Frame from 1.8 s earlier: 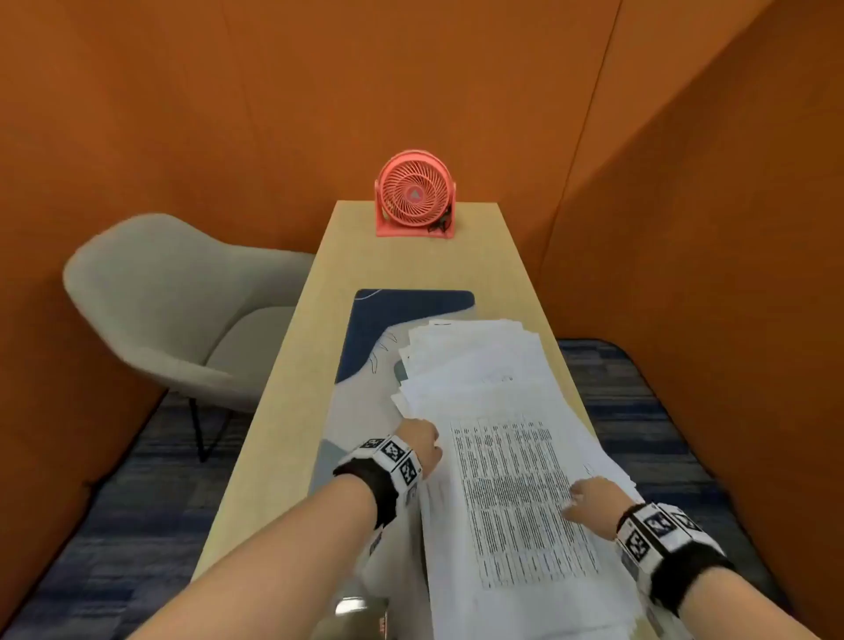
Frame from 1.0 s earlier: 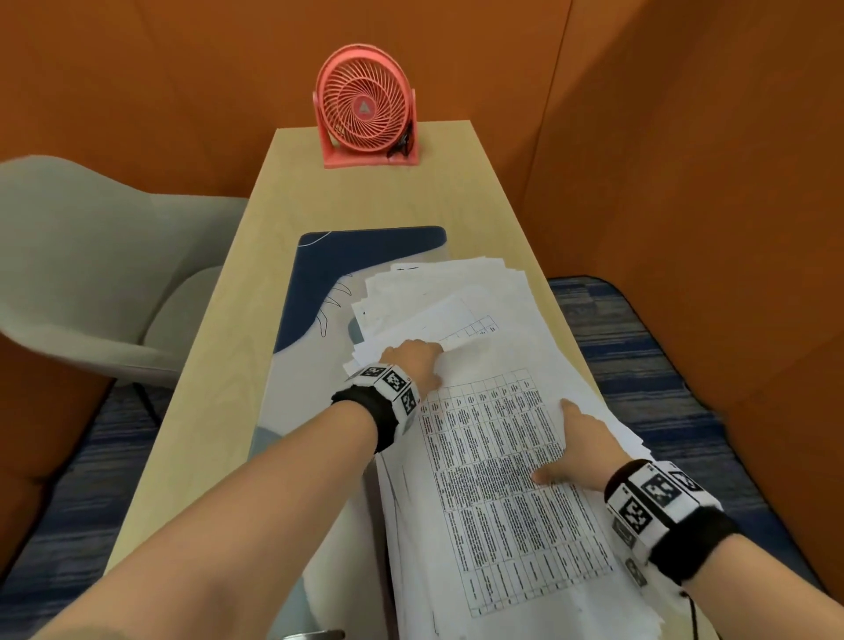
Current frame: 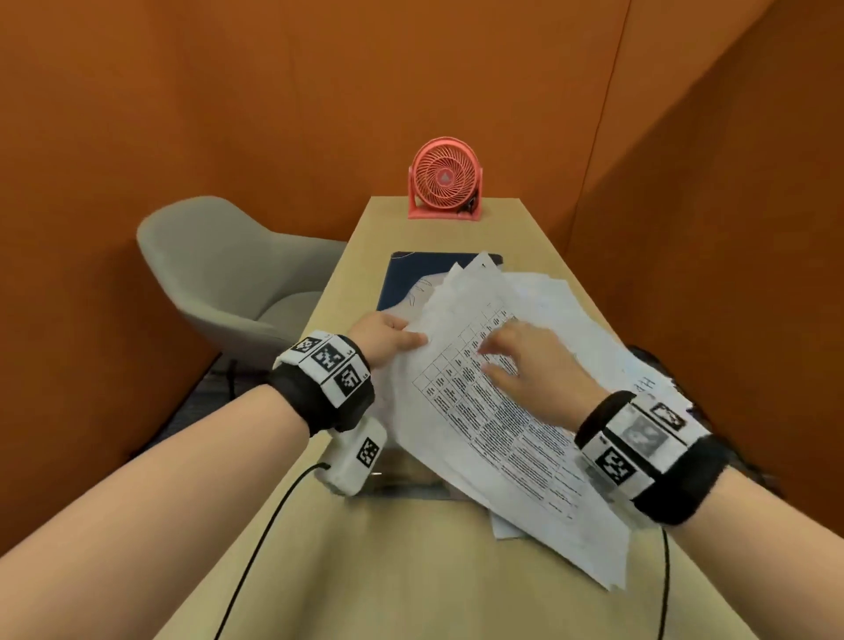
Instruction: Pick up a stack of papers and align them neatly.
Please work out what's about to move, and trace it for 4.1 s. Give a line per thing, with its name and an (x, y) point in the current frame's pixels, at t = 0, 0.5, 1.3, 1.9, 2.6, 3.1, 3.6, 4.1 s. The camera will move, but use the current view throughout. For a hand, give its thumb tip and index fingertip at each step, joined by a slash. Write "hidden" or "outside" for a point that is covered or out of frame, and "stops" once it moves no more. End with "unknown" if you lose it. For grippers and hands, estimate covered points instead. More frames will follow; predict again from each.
set of printed table sheets: (508, 429) (454, 357) (405, 380) (450, 497) (474, 516) (478, 519) (515, 550) (527, 555)
grey-beige stapler: (402, 484) (372, 466) (435, 446) (449, 422) (453, 432) (462, 439) (502, 465) (496, 446)
left hand: (429, 338)/(426, 347) (354, 323)/(352, 322) (341, 366)/(349, 371) (385, 435)/(399, 443) (413, 443)/(420, 464) (417, 462)/(432, 474) (449, 479)/(456, 474) (455, 465)/(463, 481)
right hand: (478, 361)/(473, 345) (377, 472)/(366, 443) (408, 465)/(434, 446) (401, 451)/(435, 422) (401, 459)/(447, 437) (412, 464)/(450, 441) (441, 467)/(462, 459) (452, 467)/(480, 453)

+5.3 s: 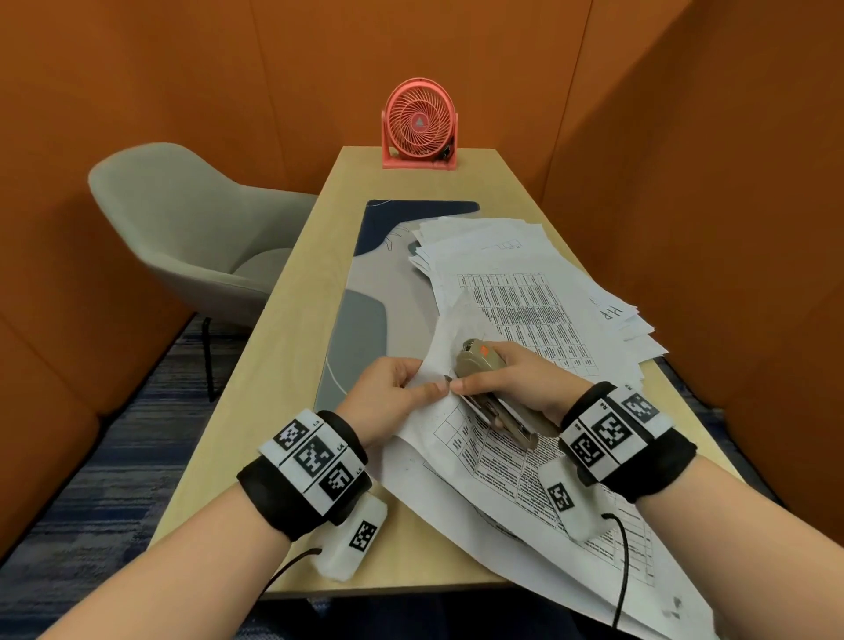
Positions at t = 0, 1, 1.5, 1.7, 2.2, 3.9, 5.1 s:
set of printed table sheets: (527, 482) (522, 471) (521, 474) (521, 475) (519, 476) (528, 412) (500, 422)
grey-beige stapler: (493, 391) (477, 369) (487, 390) (488, 392) (493, 393) outside hidden
left hand: (455, 386)/(452, 387) (440, 386)/(442, 379) (457, 388)/(446, 337) (454, 382)/(450, 334) (467, 388)/(458, 337) (424, 359)/(420, 345) (409, 341)/(421, 284)
right hand: (445, 389)/(457, 381) (437, 382)/(459, 366) (433, 387)/(442, 379) (436, 385)/(444, 378) (442, 385)/(450, 377) outside (506, 318)/(509, 314)

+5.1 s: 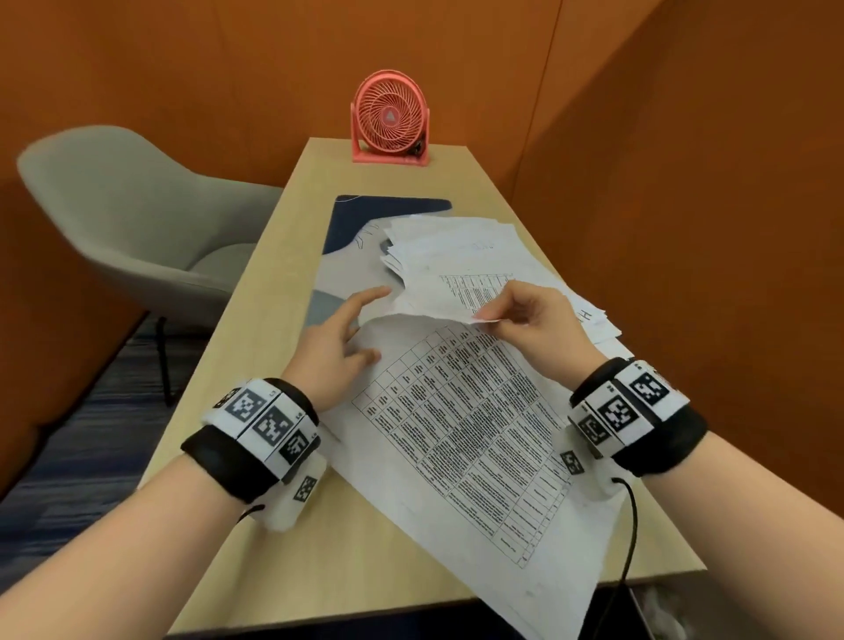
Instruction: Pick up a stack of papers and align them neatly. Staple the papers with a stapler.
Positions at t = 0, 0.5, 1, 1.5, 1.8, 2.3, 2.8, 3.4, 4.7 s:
set of printed table sheets: (477, 433) (485, 459) (471, 443) (470, 443) (469, 435) (431, 266) (351, 277) (366, 300) (430, 404)
grey-beige stapler: hidden hidden (581, 366) hidden hidden hidden hidden hidden (489, 186)
left hand: (383, 349)/(396, 289) (410, 352)/(403, 322) (392, 347)/(402, 282) (400, 330)/(405, 324) (394, 320)/(391, 325) (294, 176)/(276, 150) (218, 166)/(205, 144) (241, 175)/(251, 167) (373, 309)/(386, 325)
right hand: (483, 325)/(486, 321) (472, 326)/(466, 286) (464, 308)/(473, 281) (460, 308)/(468, 285) (449, 345)/(462, 283) (509, 202)/(503, 178) (400, 221)/(403, 201) (410, 250)/(418, 234) (437, 173)/(460, 148)

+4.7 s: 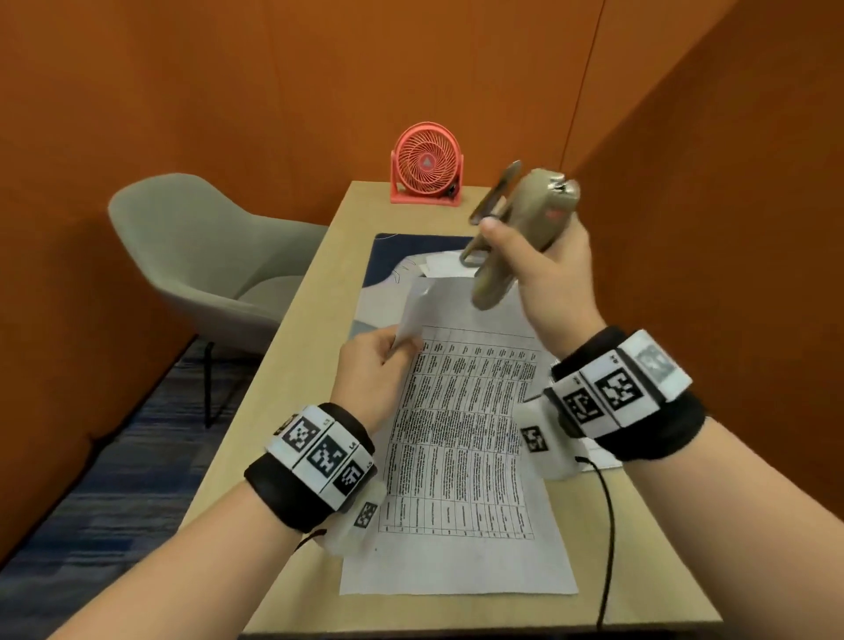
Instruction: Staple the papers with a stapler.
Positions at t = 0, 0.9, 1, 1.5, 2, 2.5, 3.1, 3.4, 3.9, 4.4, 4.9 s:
set of printed table sheets: (462, 433) (492, 469) (477, 463) (362, 413) (343, 466) (336, 485) stops
set of printed table sheets: (522, 350) (522, 350) (522, 350) (522, 350) (522, 350) (522, 350) (527, 352) (518, 375) (513, 432) (517, 459) (527, 482)
grey-beige stapler: (522, 232) (474, 276) (484, 267) (448, 377) (436, 363) (541, 367) (584, 323) (586, 325) (533, 321) (493, 364) (486, 378)
left hand: (414, 338)/(427, 354) (456, 367)/(444, 391) (423, 359)/(429, 374) (299, 328)/(295, 327) (324, 353)/(301, 333) (471, 332)/(455, 333) (458, 329)/(464, 316) (436, 333)/(398, 303) (440, 345)/(434, 357) (455, 364)/(461, 370) (458, 380)/(469, 392)
right hand: (477, 222)/(498, 202) (436, 229)/(447, 255) (442, 226)/(457, 240) (412, 328)/(419, 348) (408, 311)/(423, 339) (513, 312)/(534, 337) (566, 270)/(567, 296) (554, 286)/(551, 298) (504, 333)/(522, 321) (459, 371)/(490, 358) (451, 386)/(484, 367)

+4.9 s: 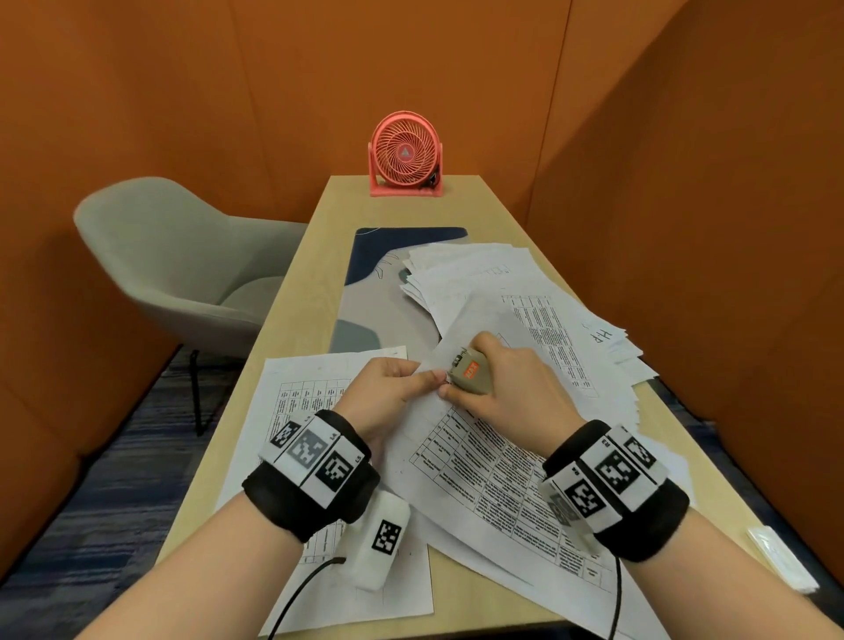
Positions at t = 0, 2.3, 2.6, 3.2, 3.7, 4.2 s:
set of printed table sheets: (517, 478) hidden (506, 421) (514, 436) (502, 439) (497, 443)
grey-beige stapler: (471, 372) outside outside (643, 369) (571, 377) hidden
right hand: (434, 384)/(468, 361) outside outside (620, 366)/(625, 334) (565, 374)/(558, 346) (516, 352)/(529, 347)

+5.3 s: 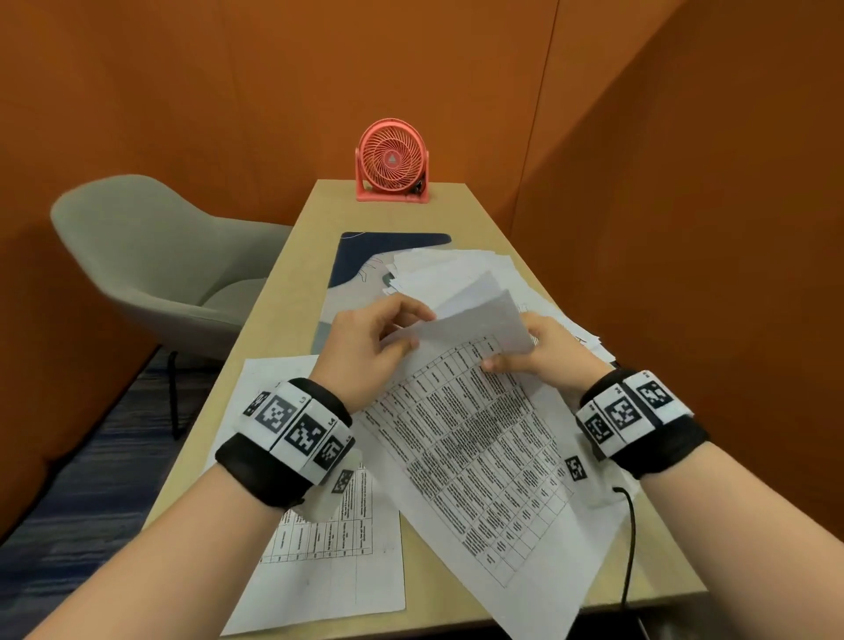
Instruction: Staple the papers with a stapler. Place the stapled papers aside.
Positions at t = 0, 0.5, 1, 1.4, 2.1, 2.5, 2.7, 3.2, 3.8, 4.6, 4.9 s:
set of printed table sheets: (477, 446) (468, 285) (444, 326) (458, 371) (463, 435) (467, 451) (469, 451) (469, 461) (476, 462) (477, 469) (461, 460)
grey-beige stapler: hidden (587, 399) (587, 399) (587, 399) (565, 386) (561, 383) (565, 378) (561, 255) (552, 278) (545, 288) (606, 273)
left hand: (415, 339)/(436, 318) (375, 236)/(351, 196) (375, 232)/(371, 204) (375, 247)/(379, 237) (450, 303)/(450, 291) (455, 320)/(457, 326) (459, 321)/(467, 317) (468, 329)/(483, 314) (475, 325)/(492, 310) (478, 330)/(496, 316) (439, 317)/(454, 310)
right hand: (473, 363)/(483, 343) (555, 237)/(555, 207) (521, 265)/(519, 244) (539, 258)/(528, 249) (498, 331)/(492, 344) (556, 402)/(564, 386) (562, 390)/(567, 371) (512, 254)/(529, 247) (513, 287)/(530, 272) (512, 292)/(543, 243) (567, 258)/(587, 244)

